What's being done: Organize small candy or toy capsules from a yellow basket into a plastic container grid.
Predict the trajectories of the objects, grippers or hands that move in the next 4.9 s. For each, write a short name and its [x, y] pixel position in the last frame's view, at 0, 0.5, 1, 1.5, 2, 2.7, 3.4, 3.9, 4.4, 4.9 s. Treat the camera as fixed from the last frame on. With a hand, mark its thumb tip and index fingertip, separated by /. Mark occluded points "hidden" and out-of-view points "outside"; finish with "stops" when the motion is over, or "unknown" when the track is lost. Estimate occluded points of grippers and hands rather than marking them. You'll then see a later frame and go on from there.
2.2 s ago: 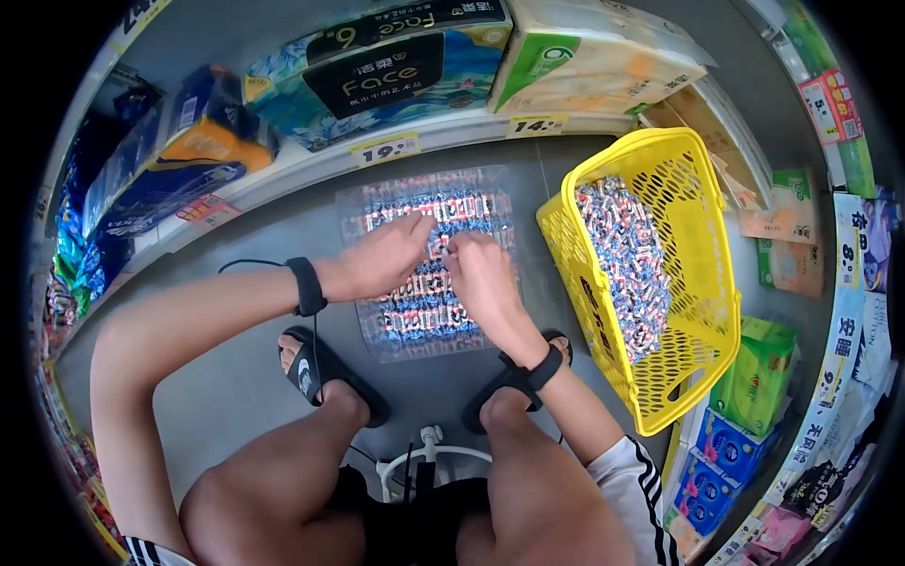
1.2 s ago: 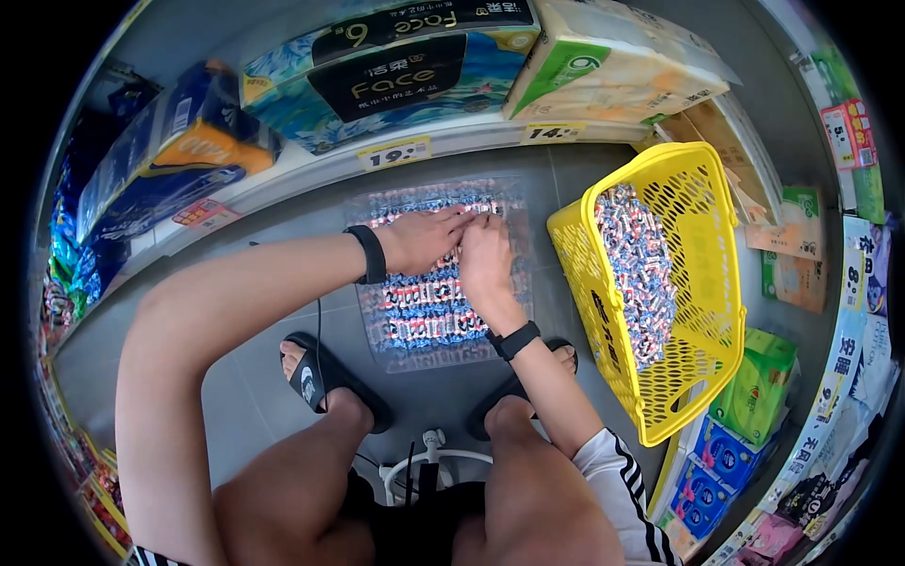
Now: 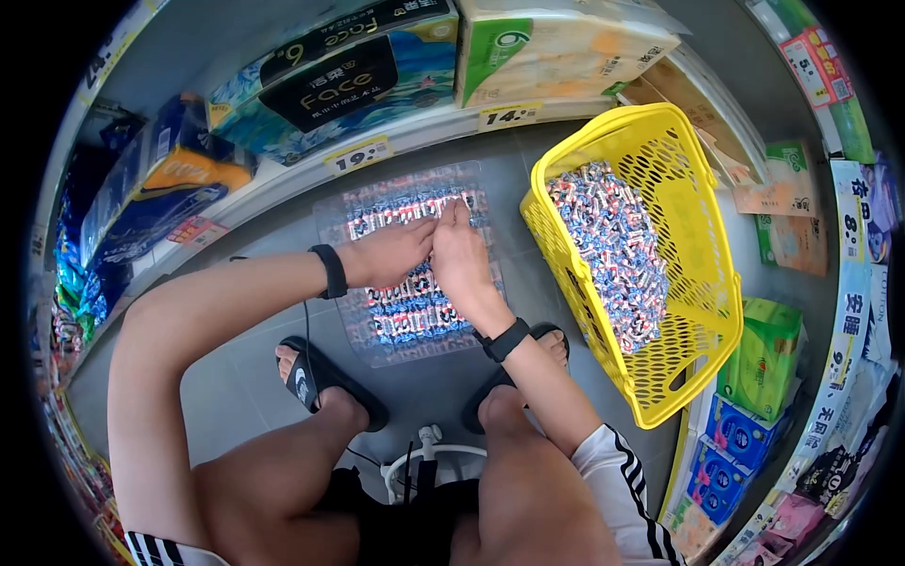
small blue, white and red wrapped candy: hidden hidden hidden hidden [646, 240] hidden hidden [539, 245] [422, 252] [445, 202]
left hand: [405, 260]/[434, 231] [455, 274]/[471, 257] [591, 306]/[614, 287] [675, 279]/[683, 267] [630, 253]/[631, 249] [624, 253]/[630, 252] [623, 266]/[646, 251] [538, 258]/[535, 236] [414, 255]/[422, 236] [399, 216]/[402, 190]
right hand: [447, 240]/[456, 202] [502, 269]/[489, 234] [629, 300]/[622, 261] [693, 272]/[693, 257] [655, 259]/[646, 236] [646, 246]/[646, 234] [644, 261]/[643, 244] [548, 255]/[551, 239] [428, 257]/[435, 246] [441, 224]/[443, 216]

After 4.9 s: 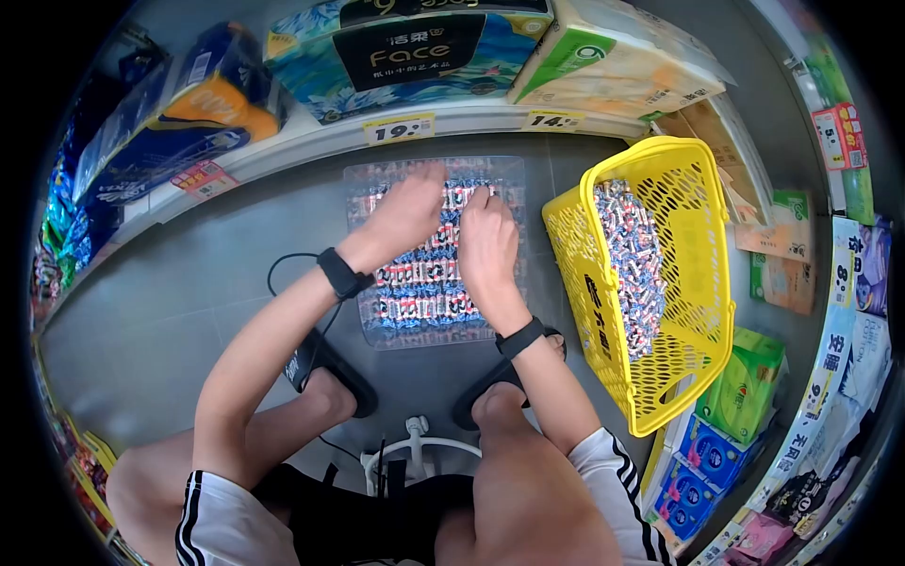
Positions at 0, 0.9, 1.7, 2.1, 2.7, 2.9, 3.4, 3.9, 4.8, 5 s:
left hand: [434, 198]/[442, 171] [448, 224]/[476, 195] [444, 241]/[479, 202] [448, 249]/[474, 204] [440, 247]/[445, 203] [442, 247]/[446, 203] [445, 254]/[450, 209] [489, 268]/[490, 253] [676, 306]/[668, 295] [656, 294]/[655, 292]
right hand: [474, 213]/[478, 205] [476, 238]/[492, 199] [476, 246]/[494, 206] [474, 246]/[491, 202] [471, 242]/[490, 202] [468, 239]/[489, 201] [460, 245]/[474, 203] [520, 270]/[516, 255] [681, 316]/[685, 305] [661, 310]/[662, 297]

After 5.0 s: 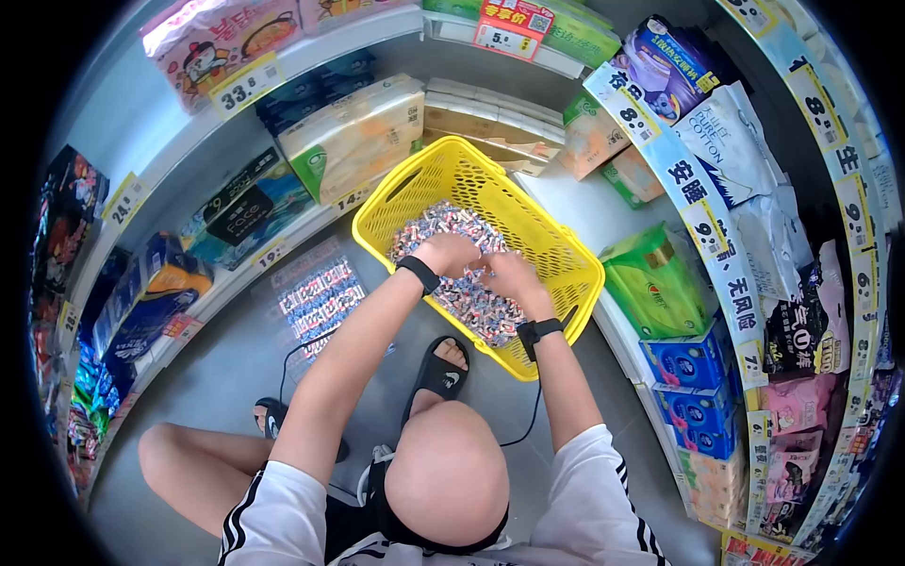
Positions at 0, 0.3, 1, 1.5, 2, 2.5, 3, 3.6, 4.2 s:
small blue, white and red wrapped candy: hidden hidden hidden [491, 265] [438, 263] [326, 308] [292, 314] [299, 316] [300, 325]
left hand: [463, 263]/[467, 262] [464, 271]/[466, 270] [467, 274]/[471, 274] [473, 263]/[473, 260] [429, 264]/[431, 253] [328, 312]/[317, 305] [293, 316]/[285, 317] [300, 332]/[295, 329] [321, 339]/[290, 330]
right hand: [488, 271]/[487, 262] [490, 291]/[481, 282] [493, 296]/[474, 285] [510, 283]/[485, 271] [444, 273]/[439, 255] [343, 307]/[338, 296] [306, 300]/[304, 294] [297, 315]/[301, 307] [296, 322]/[297, 310]

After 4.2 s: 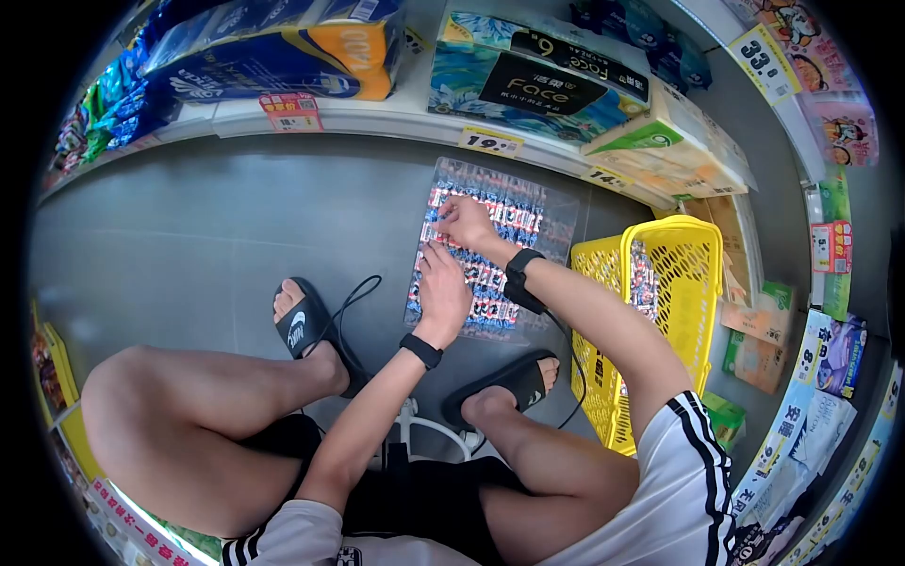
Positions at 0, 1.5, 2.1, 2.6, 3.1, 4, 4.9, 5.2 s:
left hand: [455, 272]/[431, 235] [451, 287]/[432, 247] [449, 282]/[432, 238] [463, 276]/[435, 238] [558, 319]/[551, 309] [634, 332]/[638, 329] [607, 313]/[600, 307] [606, 313]/[600, 308]
right hand: [433, 225]/[442, 212] [442, 231]/[433, 221] [438, 227]/[431, 220] [455, 227]/[449, 219] [541, 239]/[535, 226] [632, 310]/[632, 303] [606, 315]/[612, 304] [607, 311]/[608, 304]

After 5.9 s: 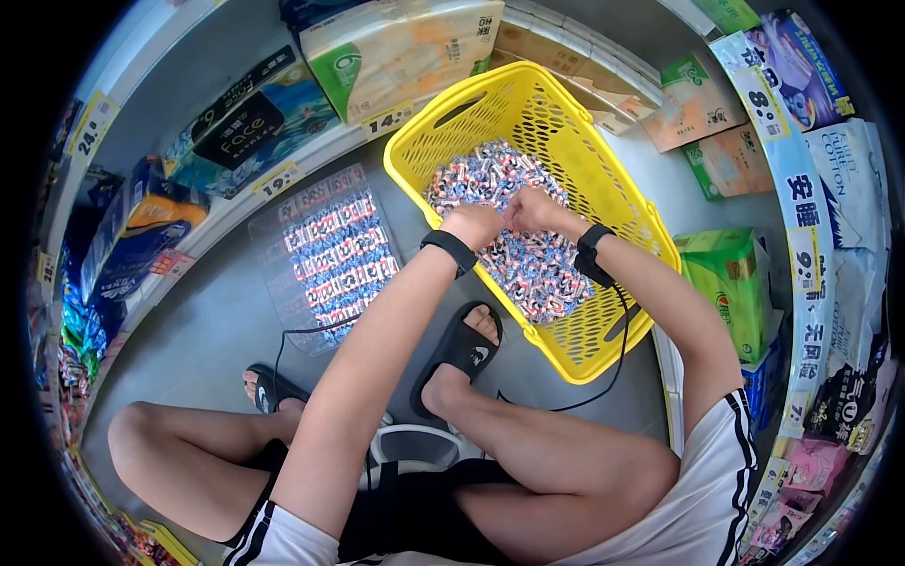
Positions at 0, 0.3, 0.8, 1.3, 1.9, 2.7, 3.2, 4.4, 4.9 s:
small blue, white and red wrapped candy: [508, 218] [505, 222] [517, 207] [512, 187] [445, 156] [277, 234] [303, 252] [306, 267] [301, 269]
left hand: [481, 228]/[483, 227] [482, 233]/[485, 229] [497, 224]/[496, 216] [493, 199]/[499, 192] [419, 197]/[419, 170] [273, 277]/[267, 260] [298, 294]/[294, 278] [326, 300]/[305, 281] [329, 293]/[308, 282]
right hand: [508, 224]/[509, 222] [499, 238]/[505, 229] [513, 193]/[510, 198] [506, 174]/[499, 177] [438, 136]/[433, 136] [286, 227]/[286, 222] [300, 255]/[303, 251] [301, 257]/[301, 251] [302, 260]/[298, 257]

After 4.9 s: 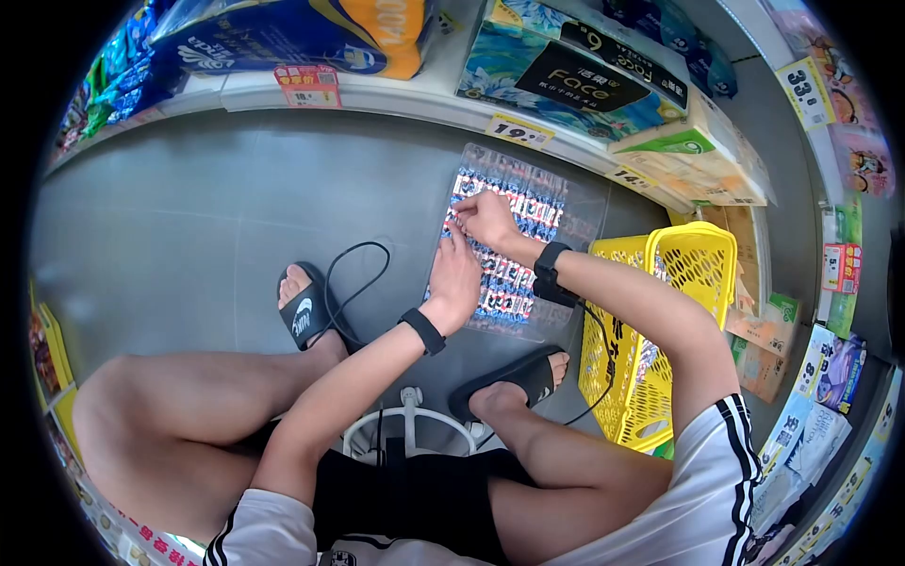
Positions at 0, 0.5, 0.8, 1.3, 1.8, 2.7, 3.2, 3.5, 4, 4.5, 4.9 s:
small blue, white and red wrapped candy: hidden hidden hidden hidden hidden [619, 339] [628, 340] [632, 337] [658, 326] [696, 310] [647, 284]
left hand: [471, 265]/[454, 237] [463, 266]/[455, 245] [469, 264]/[461, 243] [581, 338]/[584, 331] [651, 369]/[655, 364] [614, 326]/[615, 328] [616, 330]/[615, 325] [624, 336]/[628, 329] [653, 325]/[662, 324] [684, 313]/[682, 304] [626, 292]/[630, 281]
right hand: [465, 213]/[457, 203] [465, 215]/[454, 205] [478, 217]/[463, 208] [588, 258]/[576, 254] [679, 313]/[674, 307] [614, 342]/[617, 346] [620, 339]/[621, 338] [624, 333]/[624, 327] [658, 322]/[655, 314] [688, 304]/[687, 295] [637, 279]/[638, 269]

